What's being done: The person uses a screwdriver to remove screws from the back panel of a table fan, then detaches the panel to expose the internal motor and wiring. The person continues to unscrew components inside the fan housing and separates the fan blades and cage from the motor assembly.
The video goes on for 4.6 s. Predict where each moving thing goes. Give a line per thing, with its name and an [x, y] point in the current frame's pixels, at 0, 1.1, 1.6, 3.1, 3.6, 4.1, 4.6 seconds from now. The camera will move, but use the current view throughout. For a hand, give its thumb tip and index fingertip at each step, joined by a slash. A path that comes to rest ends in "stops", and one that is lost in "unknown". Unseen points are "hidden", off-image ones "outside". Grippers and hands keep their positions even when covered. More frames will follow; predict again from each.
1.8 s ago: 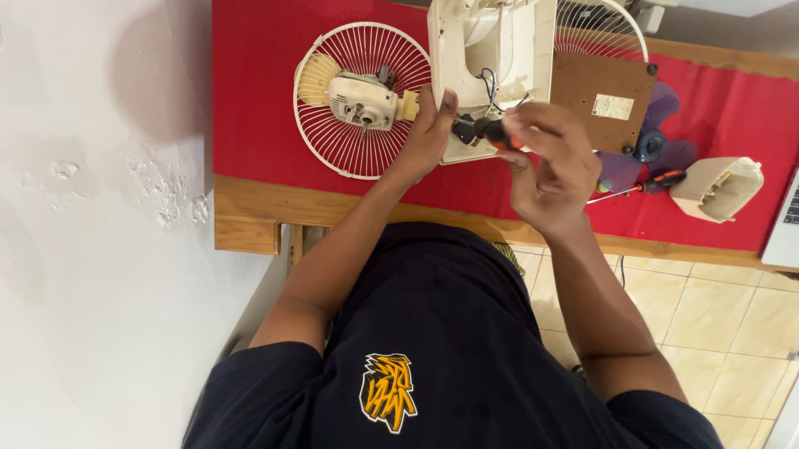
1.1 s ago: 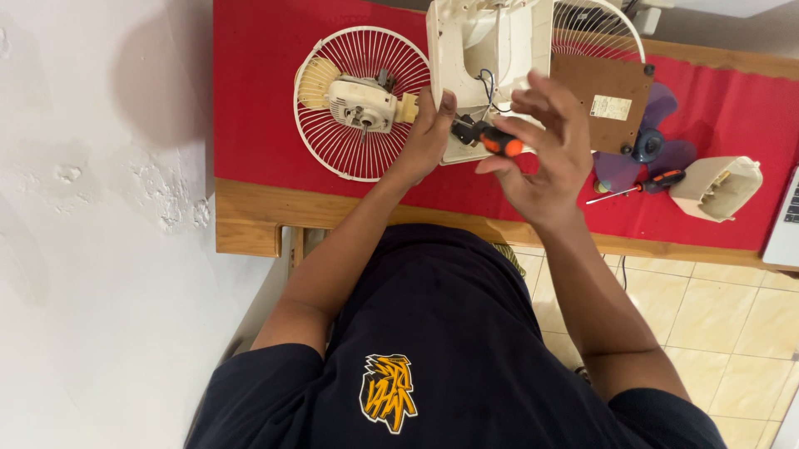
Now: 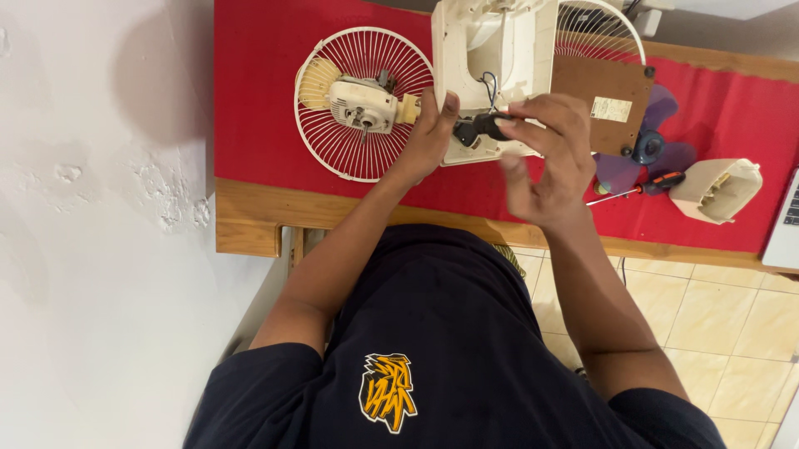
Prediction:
black and orange screwdriver: [492, 126] [508, 124] [505, 123] [508, 113] [521, 115] [489, 126] [479, 121]
right hand: [494, 144]/[511, 128] [503, 135]/[529, 120] [501, 131]/[529, 116] [525, 125]/[532, 114] [552, 119]/[562, 105] [466, 128]/[484, 101] [458, 122]/[474, 102]

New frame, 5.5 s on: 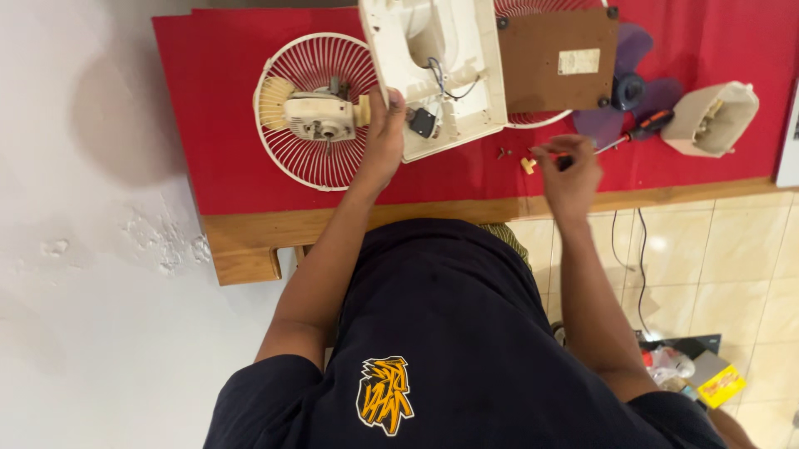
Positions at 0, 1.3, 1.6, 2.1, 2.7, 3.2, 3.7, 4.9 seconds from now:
cream plastic fan base housing: [434, 70] [431, 73] [433, 72] [440, 67] [440, 67] [450, 67] [457, 81] [459, 95]
black and orange screwdriver: [562, 161] [541, 181] stops
small black wired switch: [422, 122] [422, 122] [422, 122] [424, 127] [425, 127] [424, 128] [455, 119] [441, 146]
left hand: [391, 90]/[403, 82] [386, 92]/[400, 85] [387, 91]/[402, 97] [398, 93]/[410, 87] [404, 95]/[410, 89] [402, 125]/[418, 119] [415, 111]/[434, 111] [421, 131]/[438, 134]
right hand: [536, 147]/[556, 143] [547, 166]/[574, 158] [552, 155]/[578, 151] [414, 139]/[426, 116] [416, 137]/[429, 113] [416, 142]/[430, 116] [440, 125]/[460, 111] [425, 157]/[451, 142]

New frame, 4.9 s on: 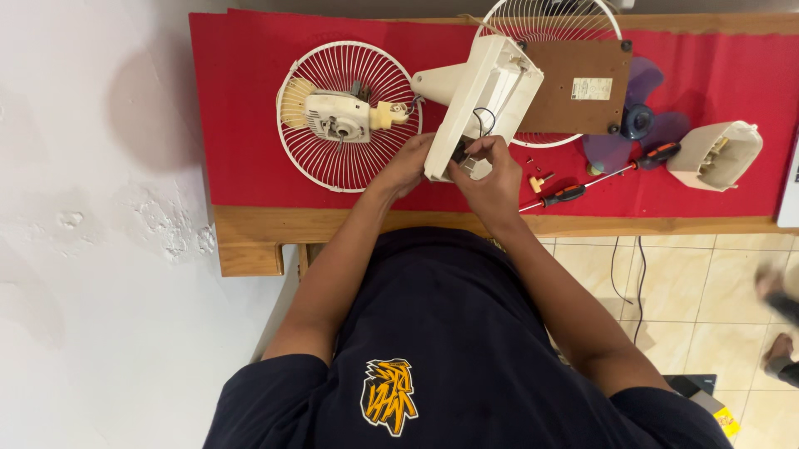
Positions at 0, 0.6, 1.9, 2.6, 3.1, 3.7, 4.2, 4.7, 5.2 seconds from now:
cream plastic fan base housing: [483, 104] [485, 100] [488, 116] [482, 128] [477, 133] [486, 110] [466, 99] [475, 113] [486, 88]
small black wired switch: [462, 151] [469, 147] [466, 161] [471, 172] [497, 172] [506, 138] [467, 141] stops
left hand: [442, 136]/[458, 141] [436, 134]/[444, 146] [445, 149]/[454, 150] [435, 146]/[442, 153] [430, 173]/[437, 149] [453, 155]/[441, 133] [432, 147]/[422, 124] [363, 150]/[317, 139] [369, 144]/[304, 111]
right hand: [447, 160]/[473, 147] [452, 158]/[483, 144] [451, 172]/[474, 156] [457, 182]/[481, 161] [481, 183]/[499, 163] [489, 146]/[501, 131] [491, 129]/[507, 115] [505, 127]/[512, 124] [519, 93]/[527, 86]

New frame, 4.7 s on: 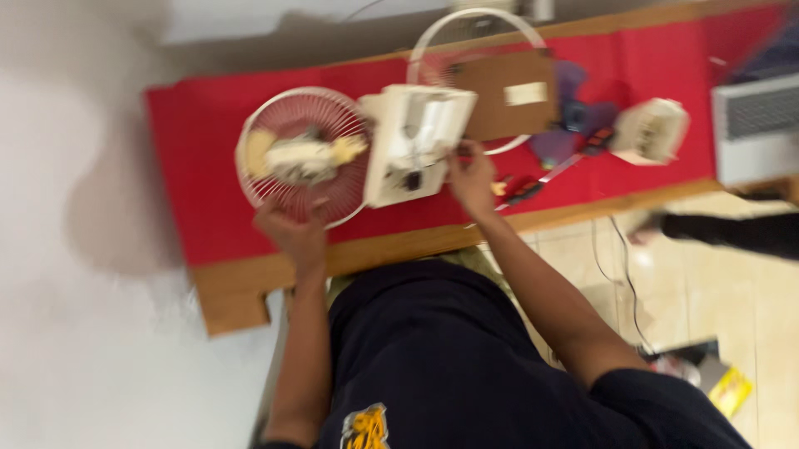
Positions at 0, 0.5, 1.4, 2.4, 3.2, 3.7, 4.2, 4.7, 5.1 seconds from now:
cream plastic fan base housing: [418, 141] [418, 119] [411, 101] [380, 128] [393, 134] stops
cream fan motor assembly: [303, 160] [303, 160] [295, 162] [298, 156] [302, 150] [302, 150] [307, 144] stops
brown square base panel: [502, 96] [502, 96] [502, 96] [502, 96] [502, 96] [502, 96] [511, 101] [535, 80] [516, 79]
left hand: [316, 195]/[271, 193] [324, 187]/[257, 167] [321, 181]/[285, 140] [322, 168]/[274, 139] [337, 187]/[267, 168] [342, 193]/[255, 165] [356, 174]/[303, 137] stops
right hand: [448, 150]/[454, 146] [453, 117]/[459, 110] [455, 83]/[459, 75] [423, 111]/[429, 103] [513, 130]/[540, 127] [508, 112]/[547, 91] [546, 100]/[558, 95] [574, 87]/[573, 84] [529, 91]/[540, 88]

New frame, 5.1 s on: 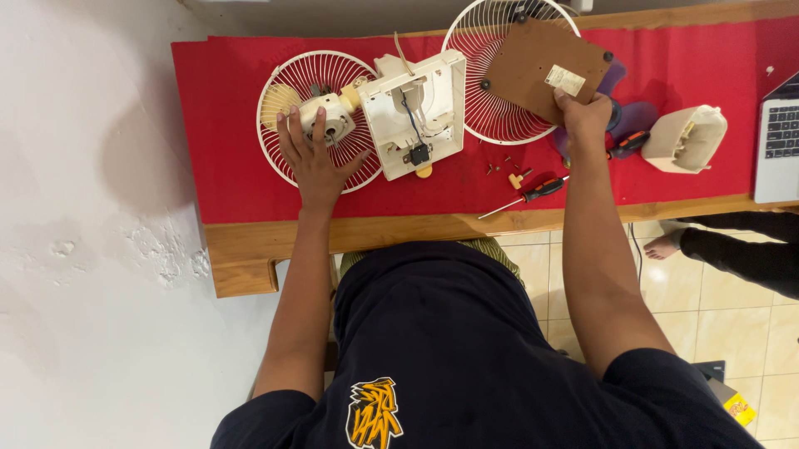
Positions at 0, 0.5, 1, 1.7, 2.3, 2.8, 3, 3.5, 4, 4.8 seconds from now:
cream plastic fan base housing: [413, 114] [413, 114] [413, 114] [413, 114] [413, 114] [412, 113] [424, 107] [446, 98] [453, 103] [444, 109]
cream fan motor assembly: [325, 117] [325, 120] [325, 120] [326, 118] [325, 116] [325, 116] [325, 116] [325, 116] [320, 118] [360, 119]
brown square base panel: [547, 72] [547, 73] [547, 70] [602, 99] [600, 102] [590, 95] stops
white round wire fan grille: [514, 69] [511, 69] [510, 66] [570, 82] [575, 83] [563, 78] stops
left hand: [371, 152]/[321, 112] [371, 152]/[322, 112] [372, 153]/[322, 113] [372, 153]/[323, 113] [379, 167]/[336, 129] [387, 163]/[360, 131] [391, 181]/[362, 136] [366, 177]/[340, 142] [348, 161]/[294, 114] [372, 135]/[331, 108]
right hand: [559, 86]/[570, 84] [553, 93]/[565, 85] [549, 89]/[555, 75] [596, 116]/[603, 107] [602, 119]/[656, 123] [449, 110]/[461, 87] [463, 96]/[463, 82] [489, 82]/[489, 66] [494, 84]/[499, 84] [492, 92]/[492, 88]

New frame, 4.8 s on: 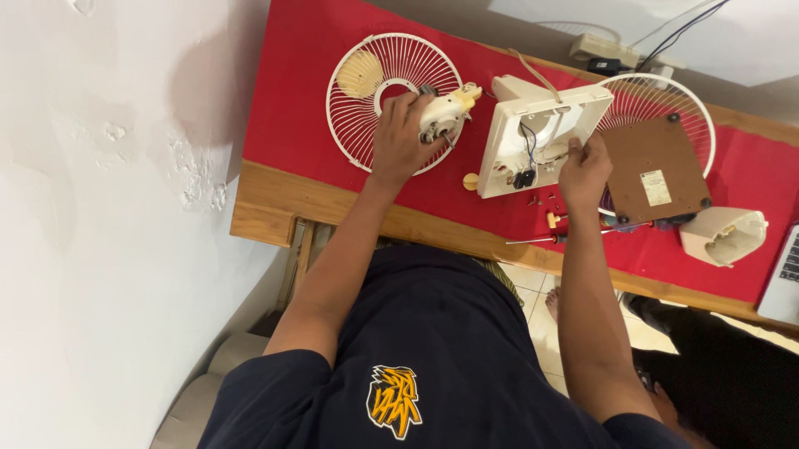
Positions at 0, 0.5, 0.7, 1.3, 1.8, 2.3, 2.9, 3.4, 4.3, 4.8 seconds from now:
cream plastic fan base housing: [541, 137] [533, 143] [530, 143] [527, 155] [527, 155] [527, 155] [527, 155] [526, 159] [550, 190] [550, 190]
cream fan motor assembly: [439, 116] [432, 117] [430, 117] [423, 115] [420, 119] [418, 119] [428, 130] stops
left hand: [454, 135]/[428, 95] [443, 158]/[409, 96] [434, 152]/[408, 99] [426, 154]/[399, 92] [426, 151]/[392, 101] [420, 165]/[380, 104] [450, 183]/[437, 133] [497, 147]/[509, 114] [524, 142]/[570, 23] [512, 232]/[568, 72]
right hand: [575, 139]/[576, 135] [566, 141]/[567, 134] [563, 143]/[564, 138] [568, 162]/[596, 142] [419, 334]/[416, 331] [438, 338]/[433, 338] [544, 209]/[550, 216] [517, 144]/[542, 102] [528, 136]/[542, 44] [570, 239]/[612, 90]

